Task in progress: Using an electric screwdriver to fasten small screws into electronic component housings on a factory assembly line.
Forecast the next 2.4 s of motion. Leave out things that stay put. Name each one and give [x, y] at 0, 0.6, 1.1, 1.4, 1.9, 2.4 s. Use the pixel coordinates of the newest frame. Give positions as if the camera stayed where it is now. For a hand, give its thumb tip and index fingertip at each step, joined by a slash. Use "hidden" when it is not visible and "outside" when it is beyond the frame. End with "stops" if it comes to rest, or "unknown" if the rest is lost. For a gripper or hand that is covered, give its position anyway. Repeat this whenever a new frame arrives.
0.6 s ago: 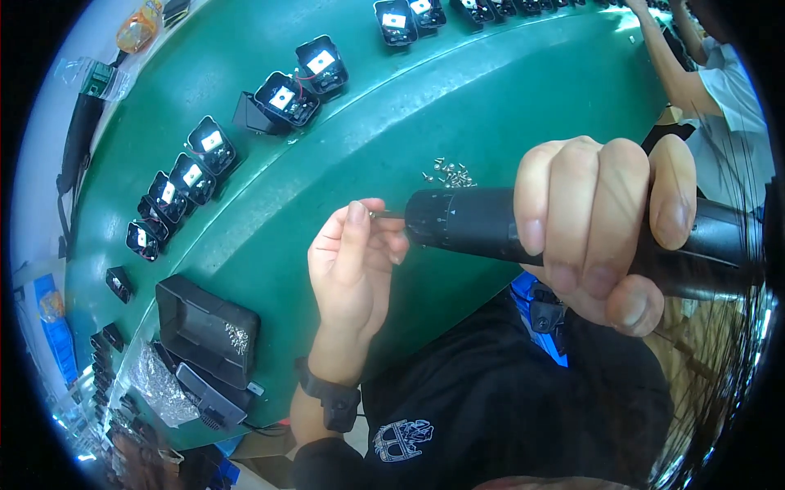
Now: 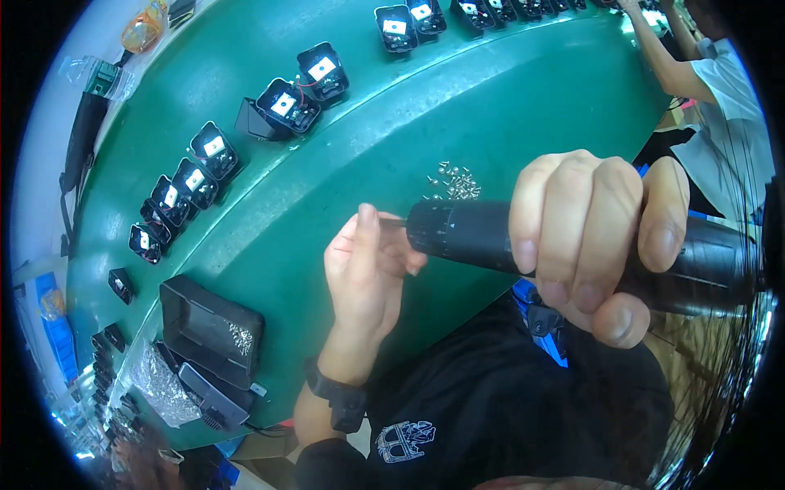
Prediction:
black electric screwdriver: [583, 250] [614, 214] [512, 142] [338, 58] [269, 35] [257, 32]
black plastic component housing: [256, 121] [260, 133] [244, 147] [237, 140] [233, 141] [238, 138]
small silver screw: hidden hidden [319, 143] [208, 120] hidden hidden
left hand: [357, 207]/[393, 215] [272, 148]/[252, 88] [255, 168]/[237, 100] [264, 161]/[232, 93] [262, 161]/[237, 113] [262, 158]/[242, 118]
right hand: [608, 337]/[674, 246] [621, 286]/[676, 210] [530, 218]/[573, 104] [335, 126]/outside [208, 90]/[203, 57] [200, 100]/[195, 75]

